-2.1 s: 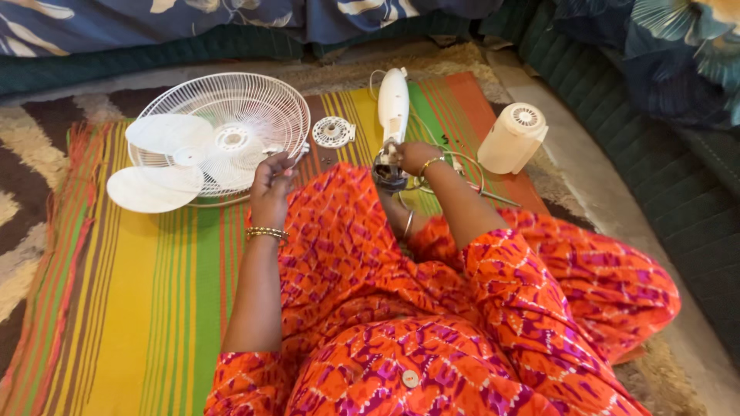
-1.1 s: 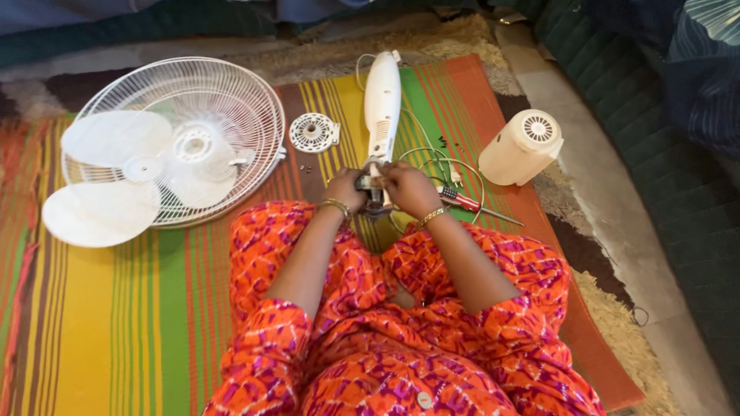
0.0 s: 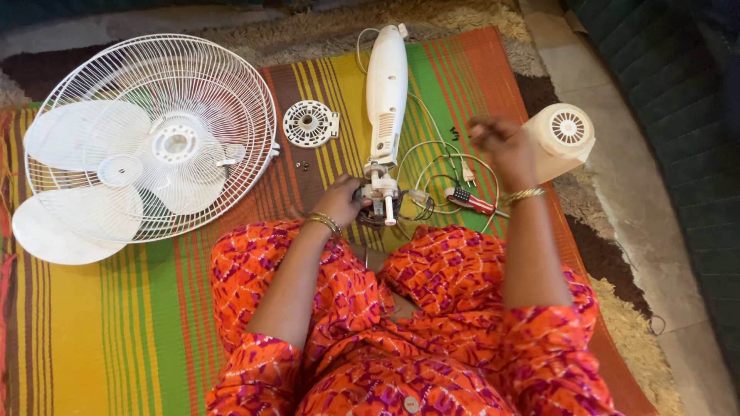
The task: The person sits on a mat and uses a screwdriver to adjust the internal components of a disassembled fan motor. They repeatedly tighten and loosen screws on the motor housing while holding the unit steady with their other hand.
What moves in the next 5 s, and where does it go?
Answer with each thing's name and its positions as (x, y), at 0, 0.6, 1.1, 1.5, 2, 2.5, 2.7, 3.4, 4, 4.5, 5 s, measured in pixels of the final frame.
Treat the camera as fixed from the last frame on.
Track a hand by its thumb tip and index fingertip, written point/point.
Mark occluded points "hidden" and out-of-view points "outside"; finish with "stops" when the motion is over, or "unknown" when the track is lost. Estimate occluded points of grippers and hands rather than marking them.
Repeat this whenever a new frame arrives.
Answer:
small black screw: hidden hidden hidden hidden (394, 134) (364, 165) hidden hidden hidden hidden hidden
left hand: (370, 201)/(366, 186) (369, 204)/(364, 188) (370, 205)/(367, 193) (373, 209)/(369, 190) (372, 206)/(371, 186) (365, 204)/(363, 182) (363, 202)/(364, 184) (360, 202)/(362, 184) (356, 204)/(360, 187) (357, 199)/(360, 182) (352, 197)/(357, 183)
right hand: (476, 131)/(472, 126) (475, 144)/(476, 142) (458, 137)/(463, 139) (456, 142)/(463, 145) (403, 135)/(399, 128) (370, 167)/(368, 162) (370, 176)/(367, 173) (368, 185)/(371, 184) (365, 186)/(363, 182) (364, 183)/(361, 177) (361, 188)/(366, 179)

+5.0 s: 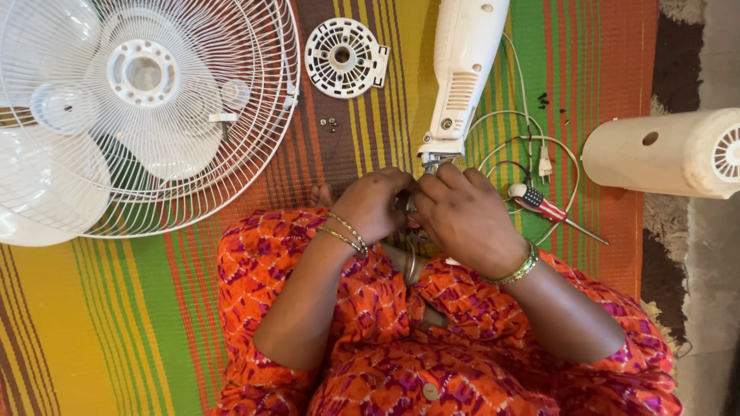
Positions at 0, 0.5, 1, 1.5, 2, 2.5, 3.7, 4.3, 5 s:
fan motor with white stand body: (458, 102) (459, 108) (455, 108) (453, 103) (459, 105) (465, 104) (470, 115) (465, 111) (463, 105)
flag-patterned screwdriver: (549, 209) (549, 209) (549, 209) (549, 209) (549, 209) (549, 209) (534, 185) (711, 276) (546, 335)
left hand: (400, 210)/(410, 191) (415, 222)/(422, 189) (412, 215)/(423, 184) (416, 210)/(428, 173) (417, 213)/(426, 175) (421, 212)/(426, 173) (430, 218)/(432, 179) (427, 207)/(430, 176) (428, 206)/(429, 177)
right hand: (419, 221)/(430, 211) (429, 221)/(435, 217) (427, 215)/(433, 204) (429, 218)/(431, 203) (437, 212)/(427, 193) (434, 211)/(438, 198) (523, 190)/(541, 178) (691, 256)/outside (553, 288)/(722, 329)

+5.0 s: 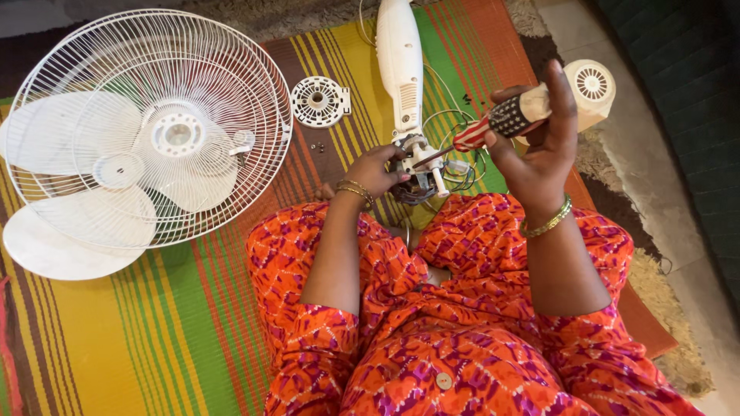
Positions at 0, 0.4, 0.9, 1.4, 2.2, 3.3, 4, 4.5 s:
fan motor with white stand body: (406, 99) (404, 100) (407, 100) (401, 100) (410, 97) (414, 99) (411, 103) (408, 127)
flag-patterned screwdriver: (486, 129) (465, 129) (447, 131) (435, 131) (461, 119) (491, 124) (479, 145) (475, 175)
left hand: (407, 178)/(401, 160) (406, 179)/(401, 160) (407, 180)/(402, 161) (407, 179)/(400, 158) (413, 179)/(406, 156) (410, 179)/(406, 155) (396, 172)/(397, 155) (389, 173)/(387, 159)
right hand: (489, 132)/(552, 75) (470, 133)/(521, 67) (447, 128)/(457, 75) (439, 125)/(419, 85) (443, 84)/(459, 37) (467, 114)/(481, 60) (441, 106)/(483, 55) (427, 122)/(456, 75)

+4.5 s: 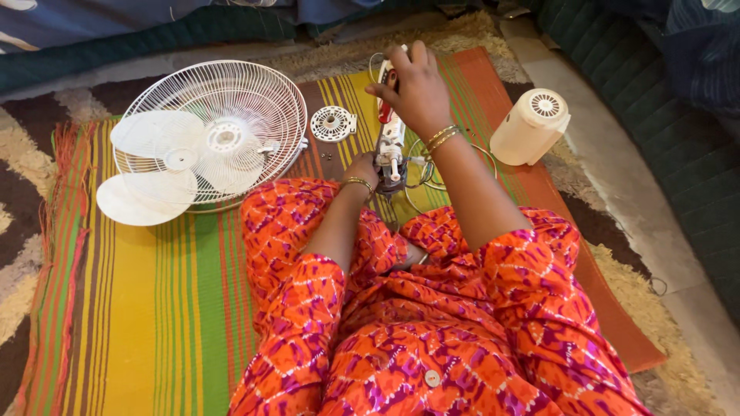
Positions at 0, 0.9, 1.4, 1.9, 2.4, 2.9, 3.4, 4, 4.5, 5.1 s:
fan motor with white stand body: (392, 129) (394, 93) (386, 98) (381, 101) (376, 102) (377, 103) (377, 104) (380, 101) stops
flag-patterned screwdriver: (386, 106) (382, 107) (362, 106) (356, 74) (375, 70) (372, 72) (369, 65) (362, 56) (368, 61) (376, 55)
left hand: (375, 166)/(375, 156) (355, 183)/(354, 174) (359, 180)/(362, 166) (368, 172)/(368, 156) (371, 168)/(371, 154) (374, 166)/(374, 152) stops
right hand: (373, 90)/(389, 54) (375, 120)/(365, 76) (361, 119)/(347, 81) (368, 74)/(357, 32) (388, 69)/(395, 37) (387, 67)/(391, 37) (380, 59)/(384, 27) (370, 39)/(376, 13) (352, 53)/(374, 32) (380, 61)/(385, 22)

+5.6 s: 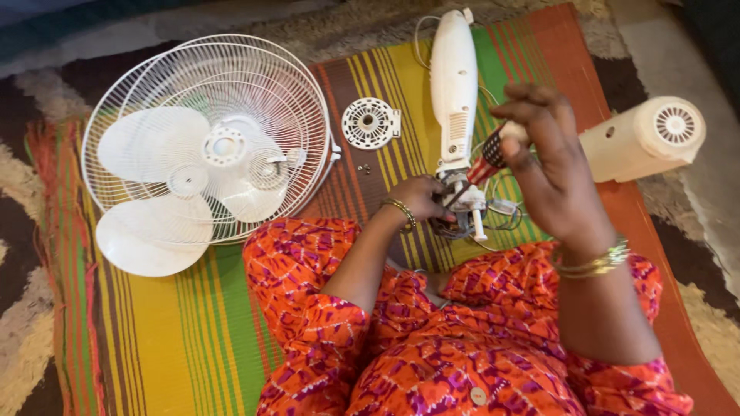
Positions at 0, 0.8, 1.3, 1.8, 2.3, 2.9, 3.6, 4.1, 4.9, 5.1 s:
flag-patterned screwdriver: (486, 164) (484, 166) (485, 166) (478, 159) (494, 159) (496, 167) (504, 161) (493, 165) (520, 154) (532, 161)
left hand: (456, 223)/(445, 195) (456, 224)/(441, 207) (456, 226)/(441, 210) (453, 229)/(444, 201) (452, 229)/(446, 202) (460, 227)/(449, 206) (456, 226)/(449, 200) (471, 222)/(461, 199) (466, 223)/(450, 206) (468, 224)/(453, 205)
right hand: (502, 143)/(502, 111) (485, 142)/(515, 110) (488, 151)/(510, 115) (464, 153)/(479, 108) (476, 149)/(509, 110) (478, 142)/(507, 123) (504, 156)/(512, 121) (481, 115)/(512, 99) (536, 158)/(559, 103) (530, 134)/(581, 112)

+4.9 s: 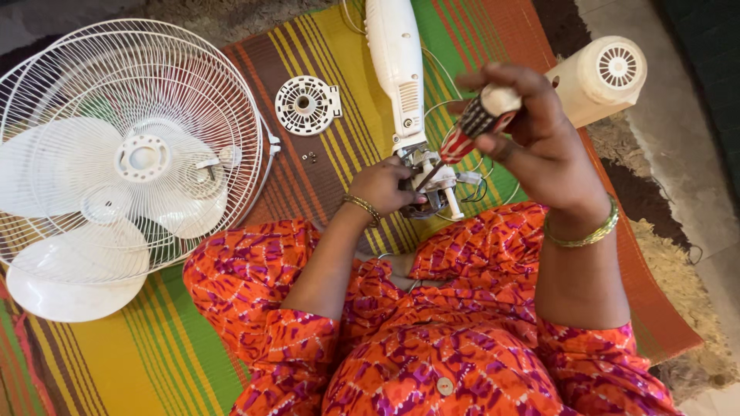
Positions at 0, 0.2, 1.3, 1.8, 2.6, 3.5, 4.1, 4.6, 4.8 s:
flag-patterned screwdriver: (461, 139) (478, 140) (467, 123) (469, 147) (464, 127) (451, 137) (457, 140) (446, 142) (441, 143)
right hand: (478, 142)/(496, 75) (473, 109)/(522, 82) (483, 136)/(521, 41) (462, 137)/(503, 92) (487, 130)/(496, 74) (432, 141)/(469, 87) (429, 138)/(480, 87) (407, 151)/(437, 96) (455, 162)/(450, 95)

